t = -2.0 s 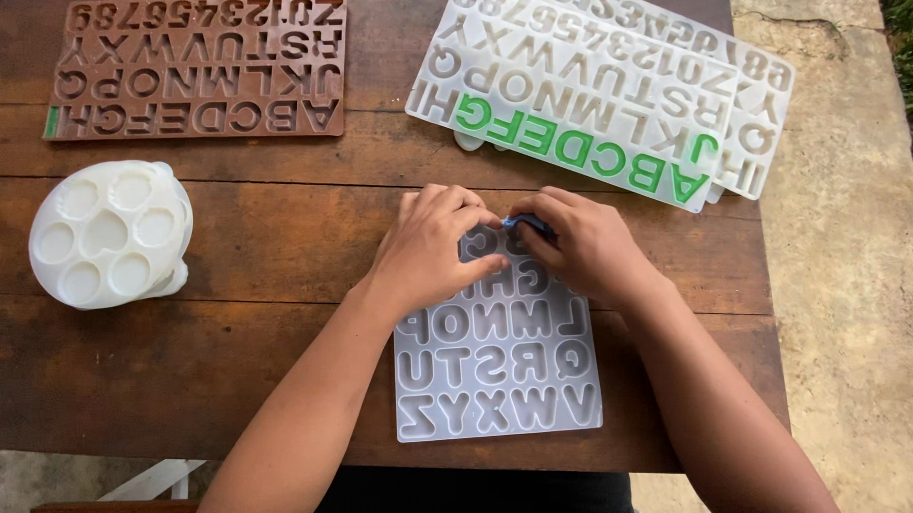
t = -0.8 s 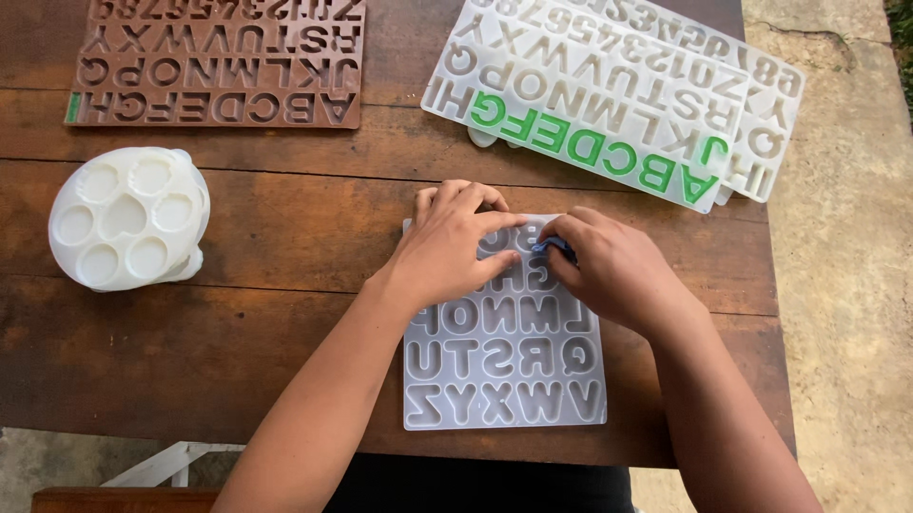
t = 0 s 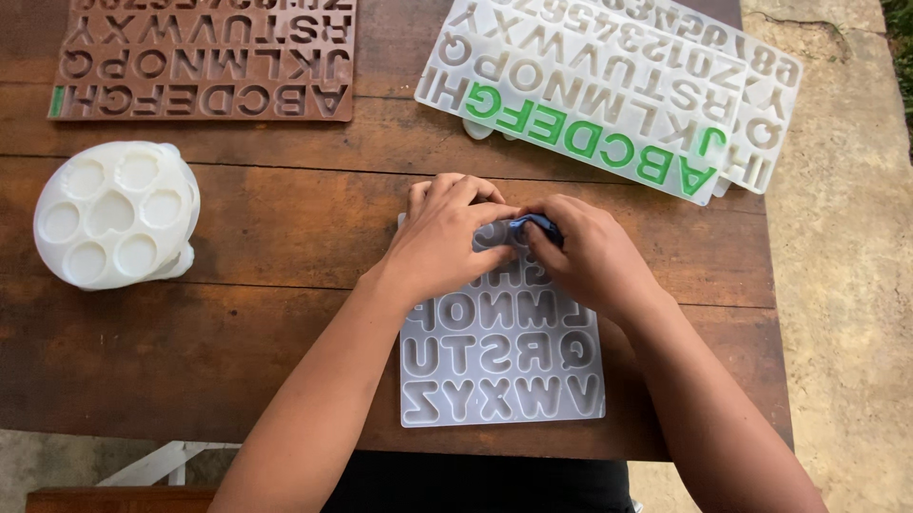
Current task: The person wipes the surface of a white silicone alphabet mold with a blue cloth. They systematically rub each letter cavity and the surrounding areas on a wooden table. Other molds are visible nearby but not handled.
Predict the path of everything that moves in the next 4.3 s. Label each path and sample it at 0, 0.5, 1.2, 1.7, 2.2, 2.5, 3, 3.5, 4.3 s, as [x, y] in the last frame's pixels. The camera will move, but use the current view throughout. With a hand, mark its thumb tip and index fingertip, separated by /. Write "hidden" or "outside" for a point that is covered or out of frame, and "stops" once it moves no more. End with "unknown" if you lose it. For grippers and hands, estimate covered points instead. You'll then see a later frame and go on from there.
small blue cloth: [535, 224] [548, 227] [548, 214] [577, 218] [572, 218] [564, 218] [562, 216] [568, 244] [589, 219]
left hand: [516, 254]/[511, 220] [515, 258]/[513, 221] [515, 258]/[514, 223] [517, 260]/[515, 223] [537, 260]/[541, 212] [539, 259]/[536, 211] [538, 261]/[537, 212] [541, 262]/[536, 218] [532, 262]/[533, 218]
right hand: [525, 229]/[526, 213] [544, 238]/[543, 218] [541, 219]/[544, 202] [582, 233]/[568, 208] [575, 231]/[569, 207] [566, 233]/[565, 215] [569, 232]/[563, 215] [562, 258]/[562, 239] [581, 230]/[580, 207]

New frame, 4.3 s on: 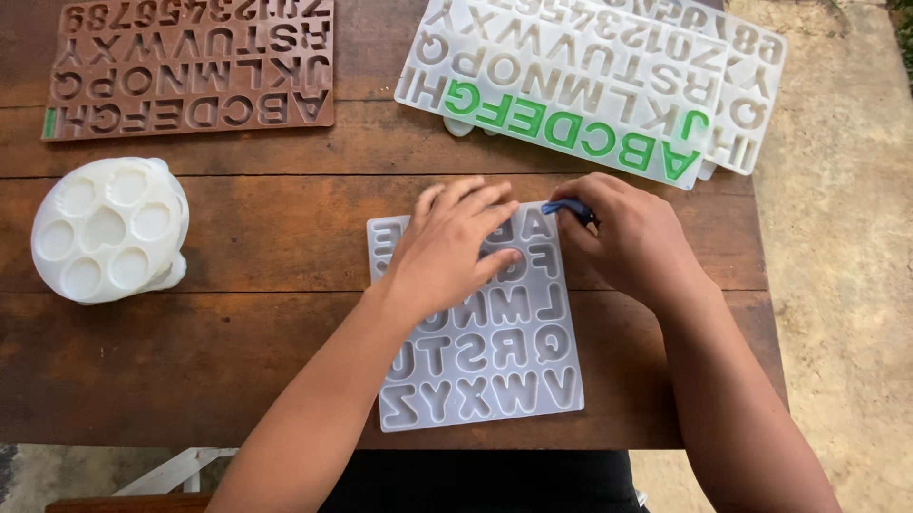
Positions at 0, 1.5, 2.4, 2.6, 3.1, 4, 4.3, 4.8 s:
square white silicone alphabet mold: [472, 311] [472, 323] [472, 324] [473, 327] [513, 302] [507, 303] [507, 305] [518, 298]
small blue cloth: [569, 208] [527, 223] [558, 208] [525, 228] [499, 257] [500, 232] [497, 245] [420, 280]
left hand: [514, 253]/[514, 210] [504, 262]/[500, 219] [447, 255]/[436, 230] [450, 256]/[437, 232] [476, 223]/[461, 202] [482, 234]/[484, 216] [464, 252]/[461, 211] [408, 267]/[404, 250]
right hand: [561, 219]/[560, 196] [528, 239]/[532, 222] [568, 215]/[543, 189] [519, 247]/[511, 216] [502, 257]/[478, 246] [499, 235]/[495, 204] [496, 252]/[496, 231] [424, 285]/[418, 275]

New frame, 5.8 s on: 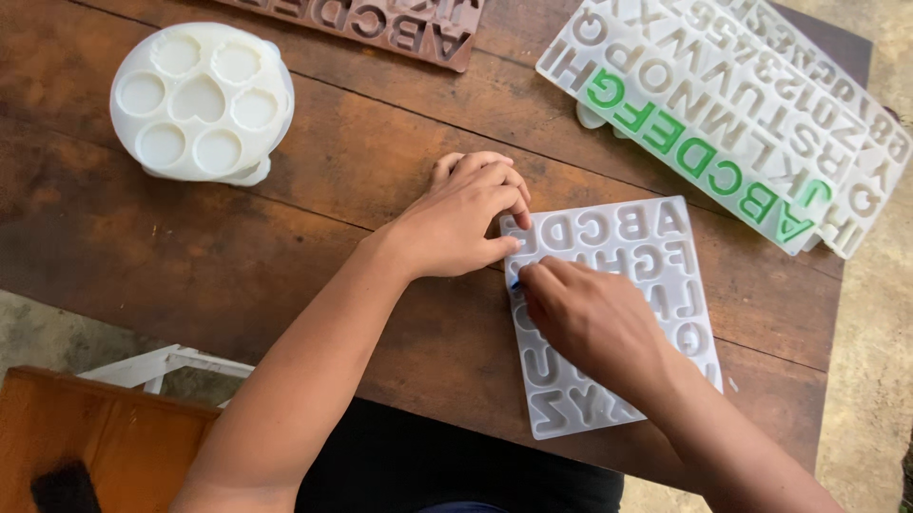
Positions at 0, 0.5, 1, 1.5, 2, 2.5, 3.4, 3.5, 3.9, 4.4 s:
small blue cloth: [518, 285] [511, 299] [531, 297] [542, 278] [556, 283] [552, 280] [626, 264] [624, 264] [571, 266] [566, 275]
left hand: [519, 248]/[515, 231] [520, 250]/[517, 232] [515, 277]/[518, 233] [522, 287]/[520, 234] [524, 285]/[522, 235] [536, 255]/[528, 235] [540, 249]/[534, 229] [547, 253]/[543, 229] [552, 271]/[557, 246] [550, 269]/[552, 244]
right hand: [530, 290]/[540, 296] [527, 306]/[528, 306] [530, 302]/[528, 287] [542, 282]/[551, 271] [550, 292]/[558, 276] [548, 285]/[552, 275] [615, 275]/[611, 253] [613, 273]/[612, 248] [569, 273]/[576, 254] [568, 284]/[581, 274]

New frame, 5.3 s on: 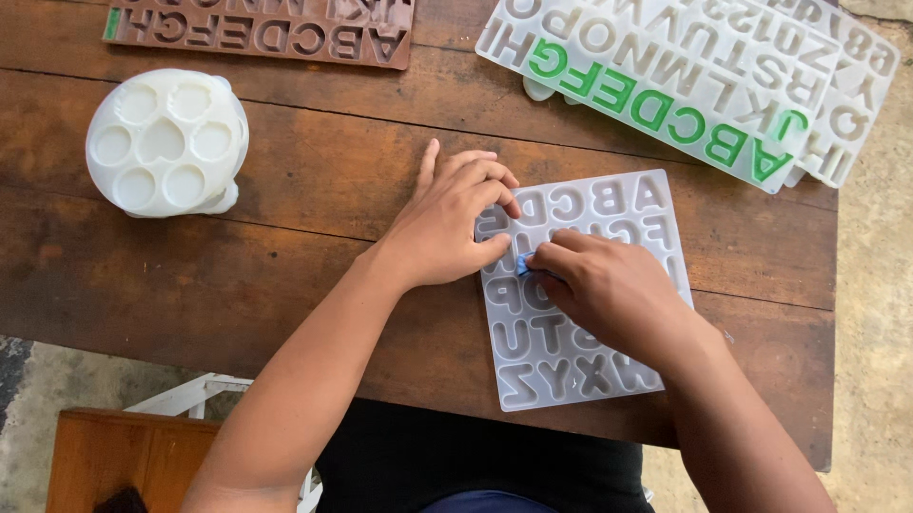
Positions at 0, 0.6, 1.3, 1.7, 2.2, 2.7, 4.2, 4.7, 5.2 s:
square white silicone alphabet mold: [586, 288] [584, 282] [561, 271] stops
small blue cloth: [528, 265] [559, 255] [537, 216] [533, 223] [531, 240] [586, 210] [564, 218] [590, 228] [574, 227]
left hand: [507, 244]/[505, 221] [504, 240]/[504, 217] [522, 251]/[520, 210] [525, 251]/[516, 207] [528, 259]/[518, 207] [528, 261]/[520, 208] [528, 254]/[533, 208] stops
right hand: [550, 278]/[548, 273] [561, 262]/[565, 250] [539, 222]/[542, 211] [536, 229]/[546, 222] [547, 244]/[556, 245] [572, 219]/[574, 195] [565, 230]/[565, 213] [580, 235]/[580, 221] [566, 234]/[571, 220]

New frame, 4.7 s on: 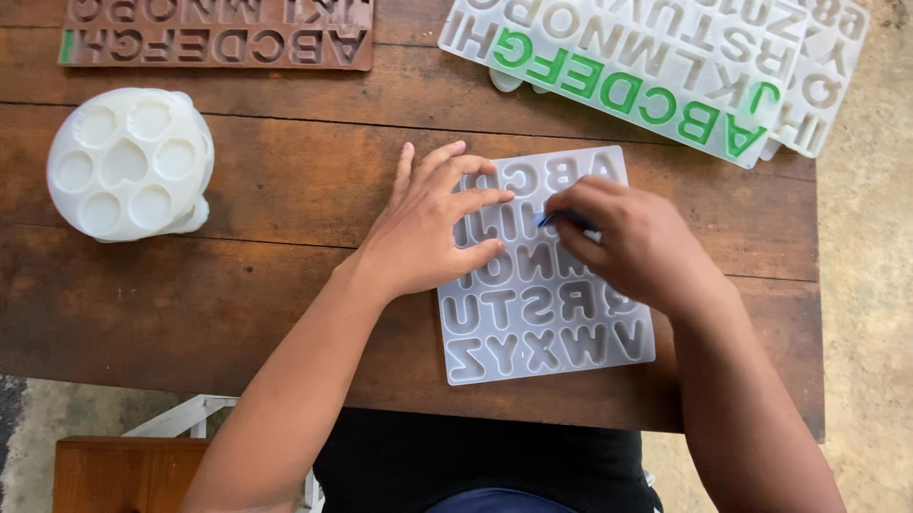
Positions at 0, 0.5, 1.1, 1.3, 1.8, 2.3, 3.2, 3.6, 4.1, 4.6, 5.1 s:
small blue cloth: [564, 218] [549, 218] [563, 206] [563, 202] [564, 221] [569, 205] [612, 189] [579, 196] [570, 196] [591, 197] [596, 214]
left hand: [503, 251]/[505, 203] [503, 250]/[505, 202] [503, 251]/[505, 203] [504, 251]/[506, 203] [505, 249]/[507, 201] [505, 250]/[510, 201] [509, 234]/[506, 174] [541, 196]/[552, 159] [536, 205]/[537, 177] [531, 202]/[533, 180] [539, 205]/[533, 184]
right hand: [554, 226]/[553, 211] [542, 225]/[546, 211] [557, 214]/[557, 195] [556, 209]/[560, 192] [557, 226]/[564, 216] [559, 215]/[560, 196] [599, 202]/[604, 179] [575, 207]/[578, 181] [561, 204]/[571, 188] [583, 207]/[596, 195] [583, 219]/[592, 211]

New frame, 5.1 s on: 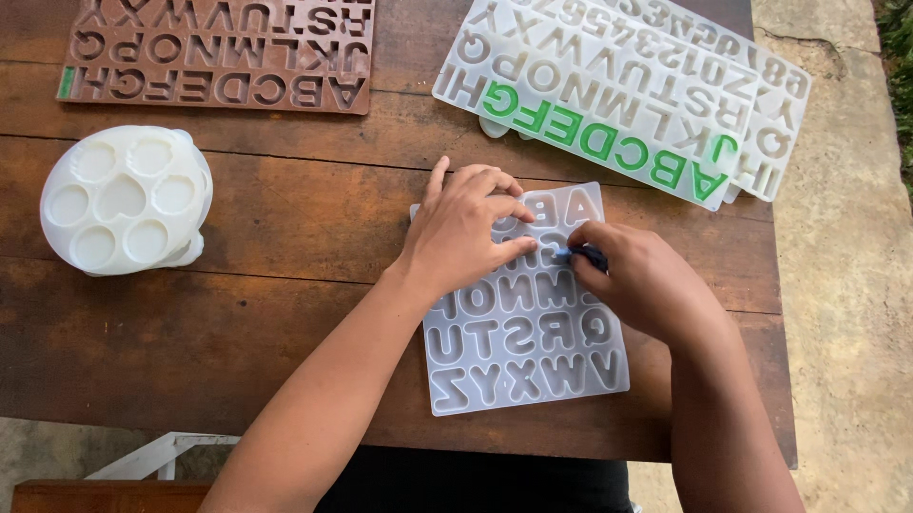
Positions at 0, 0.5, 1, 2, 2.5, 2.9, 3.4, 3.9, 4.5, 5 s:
square white silicone alphabet mold: [516, 295] [516, 297] [519, 294] [495, 286] stops
small blue cloth: [583, 254] [561, 257] [552, 239] [561, 218] [565, 214] [574, 213] [581, 225] [582, 225] [572, 226] [579, 222]
right hand: [572, 259]/[579, 251] [553, 263]/[559, 252] [546, 243]/[555, 233] [550, 221]/[555, 202] [557, 222]/[566, 203] [565, 219]/[577, 204] [568, 228]/[572, 213] [570, 230]/[573, 213] [565, 232]/[570, 218] [573, 230]/[579, 211]

